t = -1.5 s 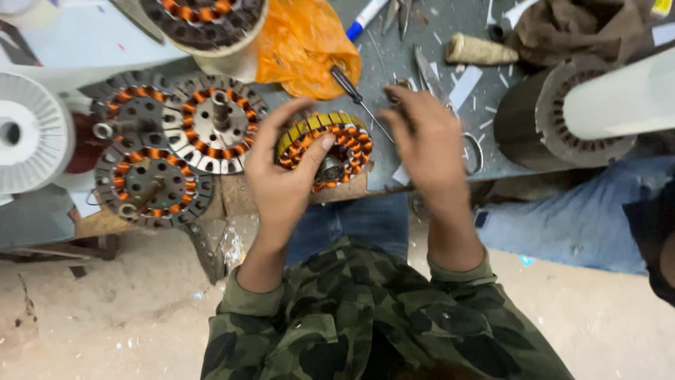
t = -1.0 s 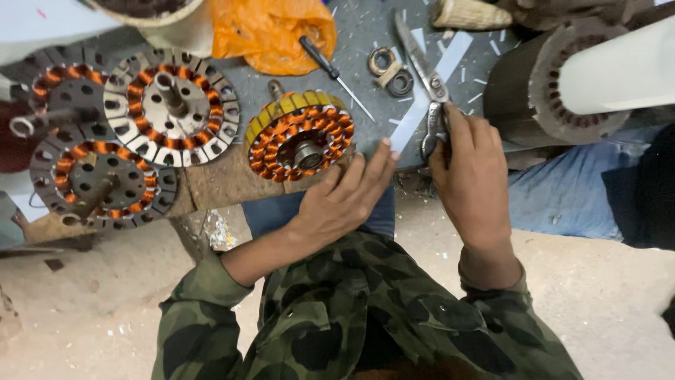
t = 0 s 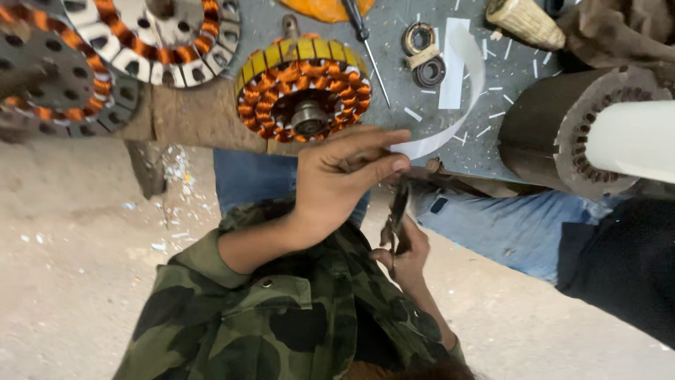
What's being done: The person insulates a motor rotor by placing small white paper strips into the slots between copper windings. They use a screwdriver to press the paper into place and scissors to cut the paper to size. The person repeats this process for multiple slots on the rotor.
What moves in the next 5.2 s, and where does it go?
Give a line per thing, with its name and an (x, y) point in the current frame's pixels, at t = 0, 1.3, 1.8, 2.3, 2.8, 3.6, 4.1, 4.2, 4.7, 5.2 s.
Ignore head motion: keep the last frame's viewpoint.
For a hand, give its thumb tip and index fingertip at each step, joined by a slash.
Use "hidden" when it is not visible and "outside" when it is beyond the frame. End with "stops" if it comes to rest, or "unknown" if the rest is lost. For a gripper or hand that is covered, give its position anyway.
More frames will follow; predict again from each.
yellow-rimmed rotor with copper windings: (304, 90) (304, 90) (304, 90) (304, 90) (274, 83) (276, 152) (281, 152) (281, 154) (282, 160) (285, 158)
large steel scissors: (398, 216) (407, 182) (456, 120) (424, 86) stops
long white paper strip: (469, 100) (445, 99) stops
small white paper piece: hidden (389, 150) (363, 183) (341, 187) (392, 154) (299, 179) (300, 181) (301, 183) (290, 186) (287, 181)
left hand: (397, 165)/(400, 134) (390, 160)/(393, 127) (352, 184)/(363, 171) (323, 192)/(332, 163) (280, 75)/outside (272, 191)/(265, 133) (277, 181)/(274, 135) (277, 185)/(274, 137) (277, 199)/(271, 144) (275, 199)/(274, 146)
right hand: (370, 253)/(393, 205) (373, 229)/(404, 167) (412, 164)/(482, 116) (355, 192)/(369, 160) (394, 160)/(410, 146) (302, 189)/(307, 183) (317, 221)/(295, 186) (316, 223)/(294, 191) (298, 218)/(278, 187) (292, 206)/(279, 178)

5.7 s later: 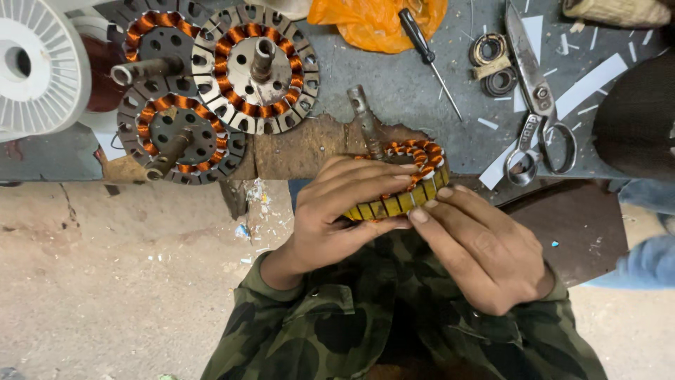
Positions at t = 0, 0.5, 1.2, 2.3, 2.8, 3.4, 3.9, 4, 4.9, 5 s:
yellow-rimmed rotor with copper windings: (401, 187) (396, 170) (388, 176) (416, 163) (439, 163) (439, 165) (428, 169) (425, 169) (425, 175) (420, 173)
black-handled screwdriver: (429, 60) (429, 60) (429, 60) (429, 72) (622, 219) (561, 226) (610, 216) (593, 202) (483, 259) (524, 275)
left hand: (405, 226)/(404, 177) (399, 203)/(392, 154) (389, 210)/(387, 153) (410, 215)/(397, 160) (436, 217)/(430, 153) (445, 203)/(440, 157) (437, 202)/(434, 161) (436, 200)/(433, 161) (426, 197)/(421, 156) (425, 199)/(420, 157)
right hand: (425, 223)/(420, 205) (422, 215)/(441, 205) (427, 198)/(437, 168) (452, 95)/(461, 91) (573, 198)/(624, 179) (506, 203)/(550, 206) (572, 210)/(609, 197) (550, 203)/(587, 194) (468, 249)/(479, 246) (471, 259)/(488, 243)

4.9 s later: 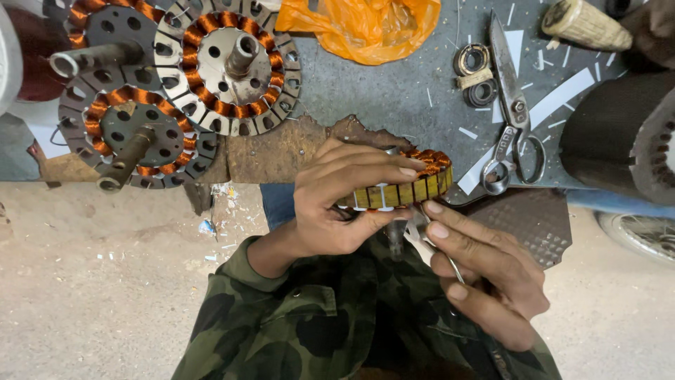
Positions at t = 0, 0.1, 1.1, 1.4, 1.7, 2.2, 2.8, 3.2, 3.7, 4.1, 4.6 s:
black-handled screwdriver: (460, 277) (497, 292) (436, 105) stops
small white paper piece: hidden hidden (459, 276) (429, 228) (423, 219) (424, 211) (420, 211) (420, 212) (418, 202) (419, 207) (430, 195)
left hand: (407, 213)/(404, 173) (405, 214)/(403, 174) (404, 220)/(400, 179) (404, 218)/(398, 178) (405, 216)/(400, 176) (409, 214)/(407, 170) (405, 218)/(406, 171) (405, 220)/(405, 175) (405, 214)/(404, 168) (407, 221)/(407, 170) (413, 214)/(414, 163)
right hand: (444, 264)/(458, 265) (446, 273)/(467, 263) (462, 291)/(487, 297) (431, 232)/(443, 235) (429, 225)/(433, 225) (418, 224)/(419, 217) (419, 214)/(415, 208) (423, 239)/(412, 214) (430, 228)/(418, 208) (433, 209)/(429, 206) (441, 206)/(430, 200)

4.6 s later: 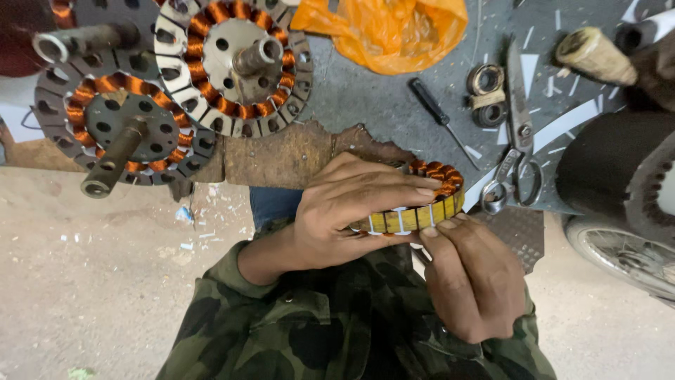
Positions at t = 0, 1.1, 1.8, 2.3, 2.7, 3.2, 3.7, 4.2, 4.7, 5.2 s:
yellow-rimmed rotor with copper windings: (411, 205) (405, 217) (385, 217) (389, 225) (391, 220) (390, 218) (383, 218) (385, 218) (383, 174) (395, 162)
large steel scissors: (523, 134) (523, 134) (523, 134) (523, 134) (523, 134) (523, 134) (523, 134) (523, 134) (523, 134) (511, 156)
black-handled screwdriver: (444, 122) (444, 122) (442, 128) (585, 285) (529, 265) (524, 287) (536, 273) (480, 341) (453, 122) (469, 159)
left hand: (414, 242)/(422, 194) (424, 271)/(399, 246) (386, 251)/(373, 196) (401, 258)/(408, 211) (406, 260)/(409, 207) (398, 245)/(404, 213) (392, 243)/(394, 211) (393, 241)/(391, 209) (381, 131)/(372, 89) (420, 261)/(447, 265)
right hand: (441, 234)/(432, 229) (417, 256)/(440, 224) (454, 150)/(464, 149) (545, 251)/(590, 247) (487, 248)/(540, 235) (489, 263)/(521, 255) (481, 259)/(505, 247) (419, 308)/(440, 292) (448, 154)/(472, 130) (496, 218)/(529, 189)

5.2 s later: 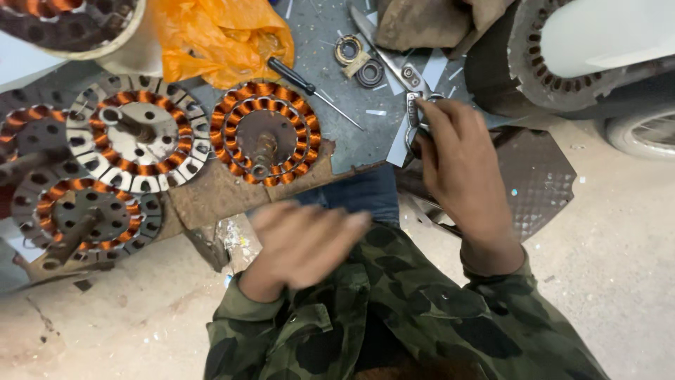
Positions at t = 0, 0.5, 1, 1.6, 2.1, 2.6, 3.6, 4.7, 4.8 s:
large steel scissors: (412, 81) (456, 147) (439, 200) (424, 175) (435, 160) (418, 170) (414, 172) (399, 75) (399, 75)
long white paper strip: (413, 110) (414, 105) (417, 107) (427, 113) (384, 114) stops
small white paper piece: hidden hidden hidden hidden (393, 143) (387, 145) (372, 154) (350, 177) (359, 181)
left hand: (343, 202)/(355, 192) (387, 176)/(395, 160) (383, 157)/(374, 132) (393, 150)/(382, 124) (389, 152)/(386, 125) (385, 152)/(371, 120) (375, 159)/(354, 124) (340, 187)/(336, 162) (345, 195)/(341, 170)
right hand: (420, 140)/(422, 98) (471, 193)/(490, 148) (417, 235)/(432, 184) (411, 225)/(415, 159) (431, 216)/(423, 147) (416, 229)/(411, 159) (390, 221)/(403, 164) (401, 139)/(396, 118) (383, 172)/(378, 157)

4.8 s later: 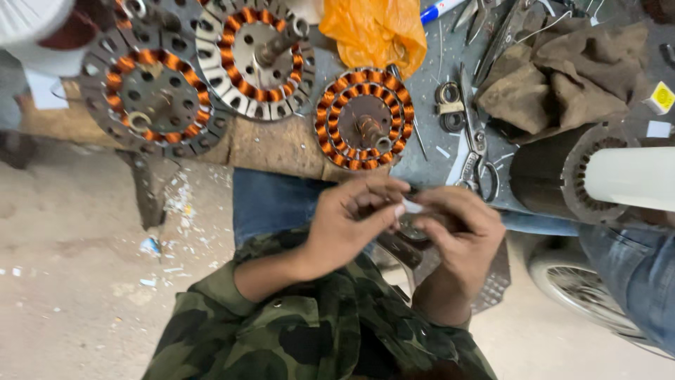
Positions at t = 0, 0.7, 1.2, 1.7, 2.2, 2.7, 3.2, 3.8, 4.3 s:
yellow-rimmed rotor with copper windings: (364, 118) (367, 118) (359, 192) (365, 202) (365, 199) (368, 200) (373, 193) (375, 194) (364, 189)
small white paper piece: (411, 206) (445, 198) (397, 223) (392, 222) (391, 216) (397, 215) (403, 203) (405, 202) hidden
left hand: (397, 211)/(403, 189) (385, 99)/(381, 38) (363, 212)/(370, 175) (376, 231)/(380, 184) (377, 220)/(383, 183) (382, 224)/(389, 183) (383, 215)/(391, 174) (387, 215)/(397, 176) (383, 221)/(391, 170)
right hand: (431, 207)/(435, 194) (444, 203)/(453, 197) (393, 230)/(405, 227) (395, 241)/(402, 224) (388, 236)/(388, 222) (394, 232)/(399, 215) (407, 233)/(405, 203) (407, 229)/(405, 202) (393, 201)/(417, 168)

